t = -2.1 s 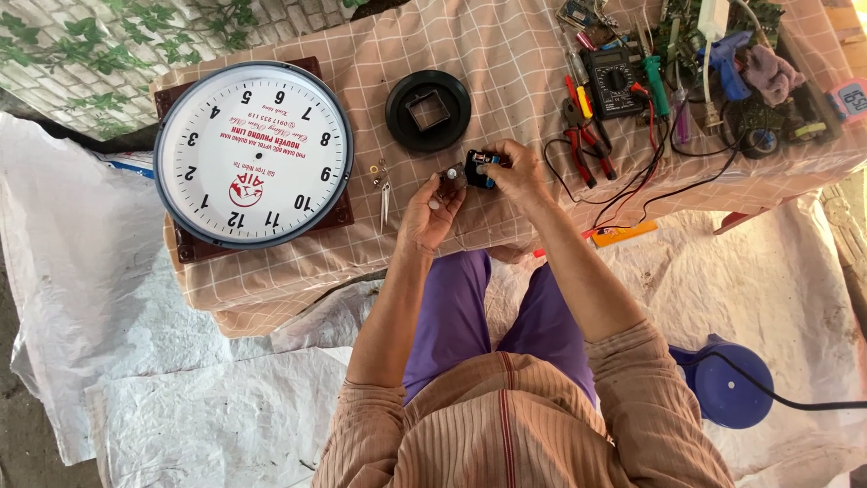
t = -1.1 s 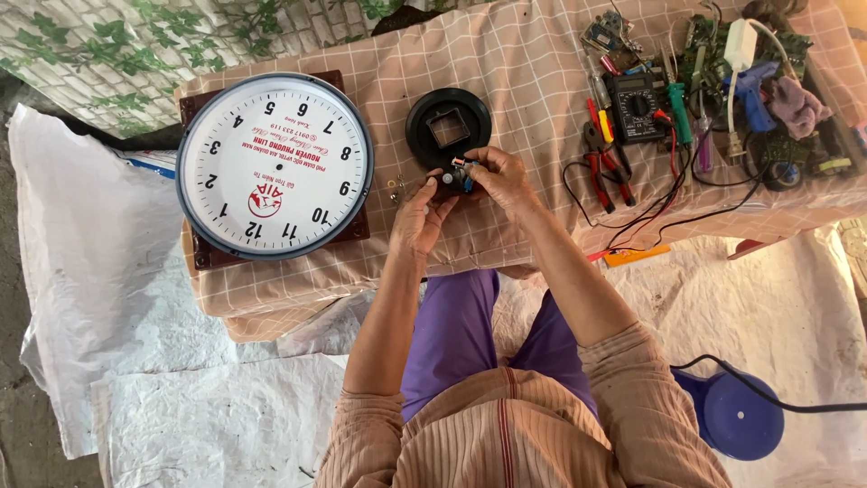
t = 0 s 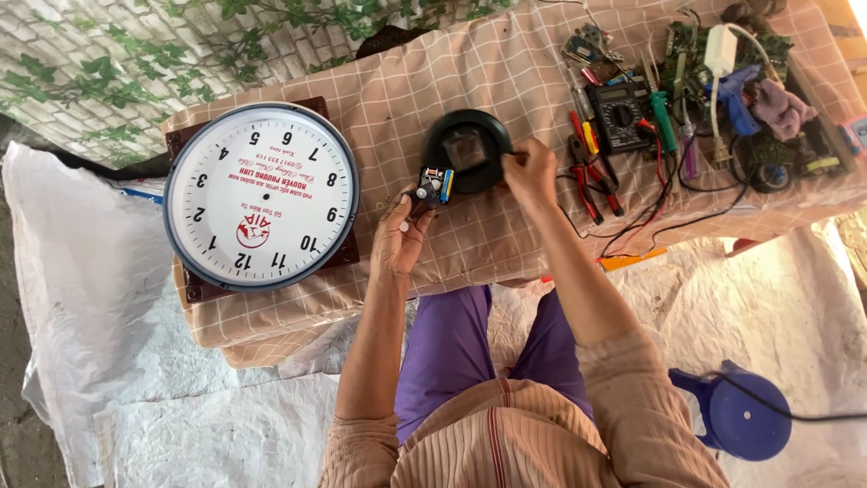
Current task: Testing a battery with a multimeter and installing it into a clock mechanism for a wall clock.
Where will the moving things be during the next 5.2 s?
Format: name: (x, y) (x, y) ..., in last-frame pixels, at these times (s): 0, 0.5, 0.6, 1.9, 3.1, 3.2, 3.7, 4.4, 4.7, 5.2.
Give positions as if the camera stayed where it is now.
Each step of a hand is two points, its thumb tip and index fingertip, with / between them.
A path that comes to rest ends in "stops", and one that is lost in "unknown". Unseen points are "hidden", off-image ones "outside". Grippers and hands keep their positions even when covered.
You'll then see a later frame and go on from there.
black clock movement with blue battery: (433, 186) (489, 190) (491, 190) (495, 175) stops
round black plastic housing: (467, 149) (490, 180) stops
small translucent movement cover: (417, 202) (471, 203) (473, 203) (458, 210) (467, 218) (466, 219) (469, 219) (457, 210) stops
small white plastic gear: (421, 194) (478, 195) (481, 195) (461, 202) hidden hidden hidden (494, 182) stops
left hand: (407, 198)/(412, 187) (462, 195)/(469, 186) (464, 195)/(471, 186) (447, 203)/(453, 195) (466, 200)/(467, 199) (467, 201)/(465, 200) (472, 198)/(470, 200) (454, 193)/(453, 196) stops
right hand: (507, 157)/(510, 150) (531, 184)/(542, 176) (520, 184)/(531, 175) (502, 174)/(508, 159) (478, 206)/(478, 202) (478, 210)/(477, 202) (492, 197)/(489, 199) (512, 174)/(507, 169) (504, 169)/(498, 164) (499, 169)/(494, 166)

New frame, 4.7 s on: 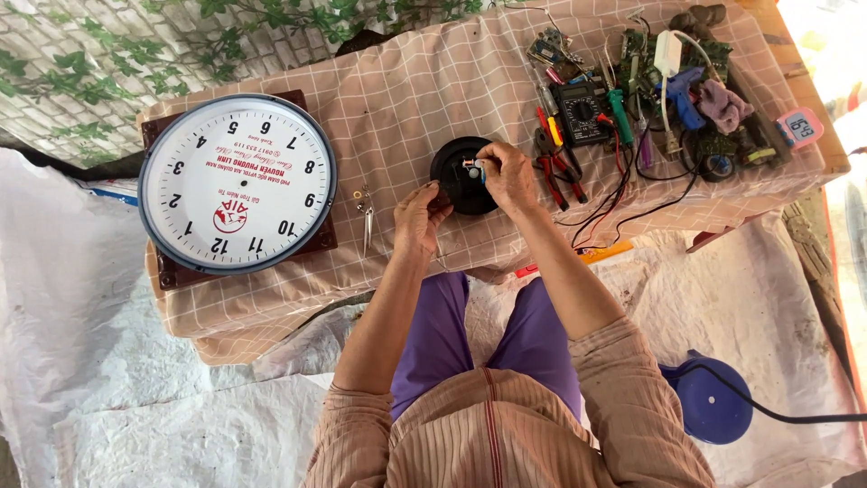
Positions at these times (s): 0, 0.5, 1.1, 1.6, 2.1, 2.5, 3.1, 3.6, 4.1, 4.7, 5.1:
small translucent movement cover: (439, 199) (440, 199) (440, 199) (439, 199) (443, 196) (456, 186) (458, 183) (439, 196) (433, 196) (437, 197) (455, 189)
left hand: (436, 184)/(437, 184) (437, 185)/(438, 185) (436, 185)/(437, 185) (434, 187)/(437, 185) (439, 184)/(440, 181) (446, 176)/(450, 170) (445, 179)/(448, 168) (424, 190)/(428, 183) (418, 191)/(421, 183) (422, 193)/(425, 185) (445, 180)/(450, 172)
right hand: (484, 160)/(477, 155) (479, 160)/(473, 157) (483, 157)/(476, 154) (482, 160)/(475, 154) (485, 160)/(479, 152) (476, 189)/(475, 183) (448, 208)/(448, 206) (478, 161)/(474, 160) (475, 152)/(472, 152) (471, 152)/(473, 148) (466, 179)/(470, 172)

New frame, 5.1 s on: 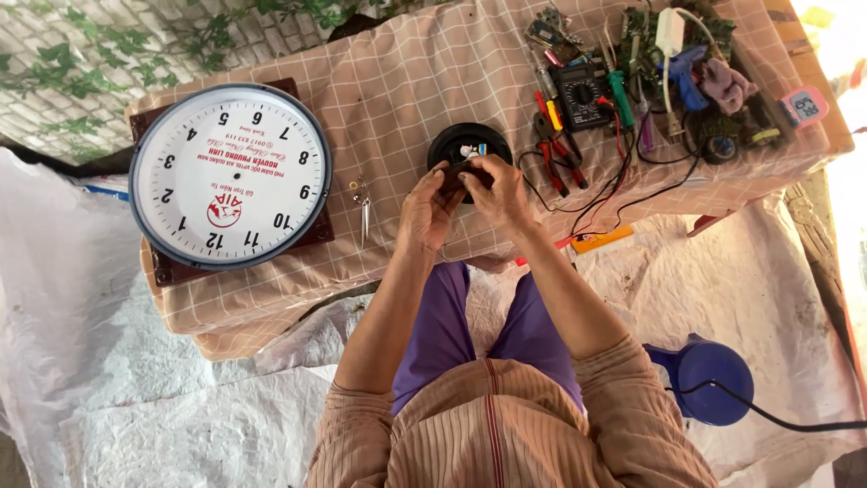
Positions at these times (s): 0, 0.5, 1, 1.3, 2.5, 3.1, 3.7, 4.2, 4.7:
left hand: (439, 173)/(445, 164) (382, 175)/(392, 165) (361, 171)/(397, 152) (376, 170)/(414, 154) (470, 145)/(469, 144) (464, 139)/(464, 142) (463, 139)/(468, 140) (459, 142)/(465, 146) (454, 144)/(461, 151)
right hand: (460, 172)/(464, 164) (456, 203)/(458, 182) (426, 203)/(426, 189) (422, 193)/(419, 187) (494, 184)/(494, 184) stops

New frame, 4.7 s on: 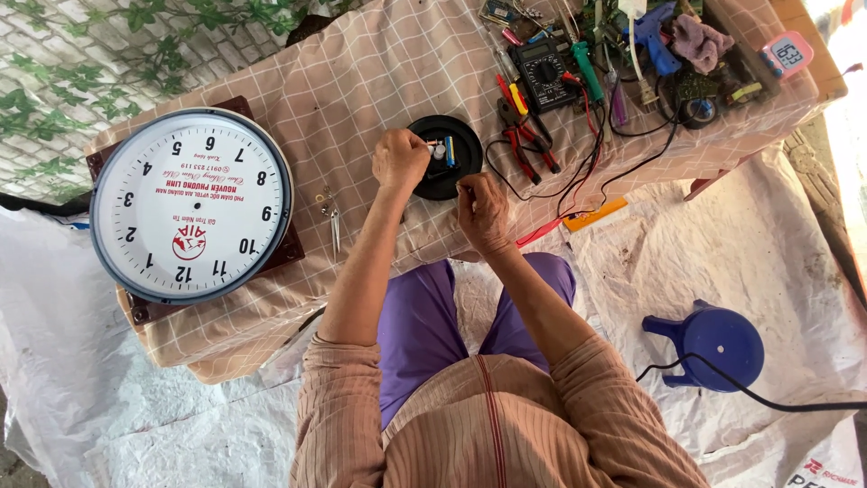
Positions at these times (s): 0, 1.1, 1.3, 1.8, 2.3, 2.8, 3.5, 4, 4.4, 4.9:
left hand: (416, 146)/(425, 153) (423, 151)/(421, 153) (425, 147)/(421, 151) (442, 149)/(431, 150) (444, 149)/(433, 154) (441, 150)/(433, 152) (434, 168)/(425, 165) (440, 164)/(433, 163) (440, 163)/(436, 165) (439, 163)/(440, 165)

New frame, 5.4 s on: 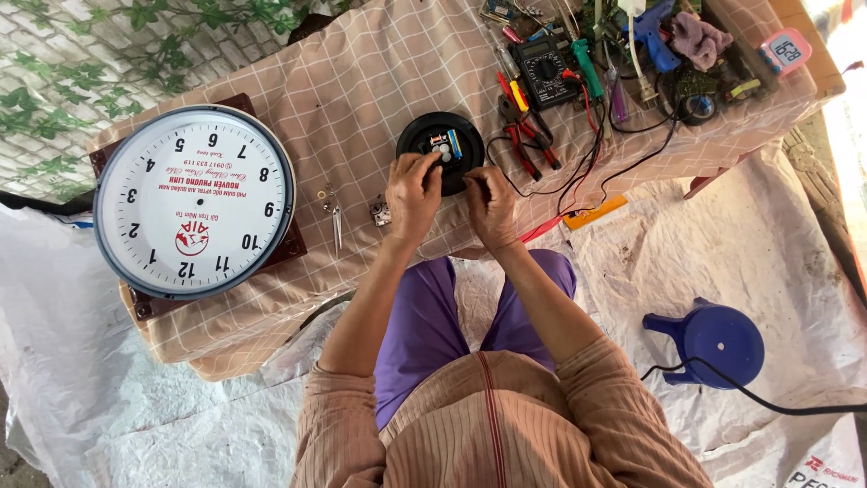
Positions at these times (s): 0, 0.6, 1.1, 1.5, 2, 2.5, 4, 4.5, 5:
left hand: (438, 167)/(440, 156) (451, 179)/(451, 177) (439, 182)/(440, 183) (439, 187)/(438, 182) (435, 177)/(434, 174) (438, 158)/(435, 159) (435, 172)/(436, 162) (433, 179)/(434, 163) (434, 176)/(426, 158)
right hand: (468, 177)/(467, 175) (456, 177)/(454, 174) (448, 177)/(446, 180) (445, 185)/(448, 177) (454, 181)/(451, 176) (457, 183)/(452, 182) (459, 186)/(456, 184) (460, 187)/(457, 184) (446, 158)/(441, 158)

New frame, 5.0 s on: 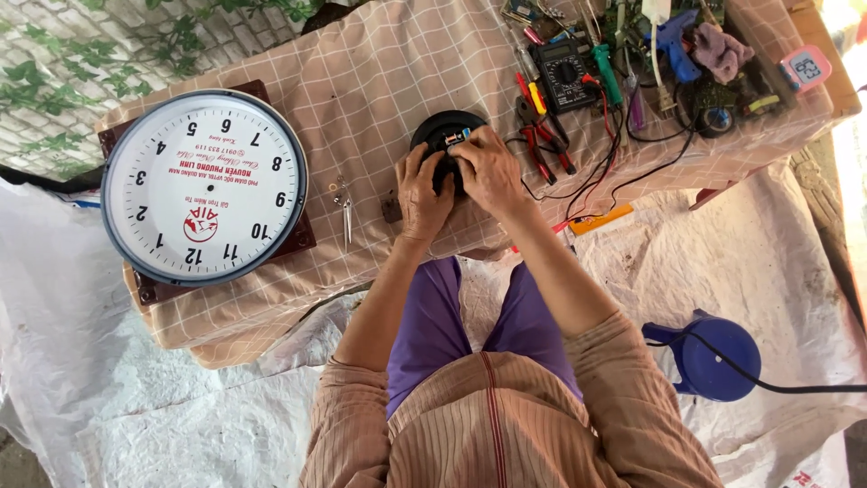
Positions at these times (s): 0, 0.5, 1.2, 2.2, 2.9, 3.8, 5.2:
right hand: (461, 155)/(457, 155) (459, 157)/(456, 154) (475, 128)/(478, 127) (461, 129)/(465, 131) (462, 134)/(464, 137) (470, 132)/(467, 133) (462, 137)/(464, 133)

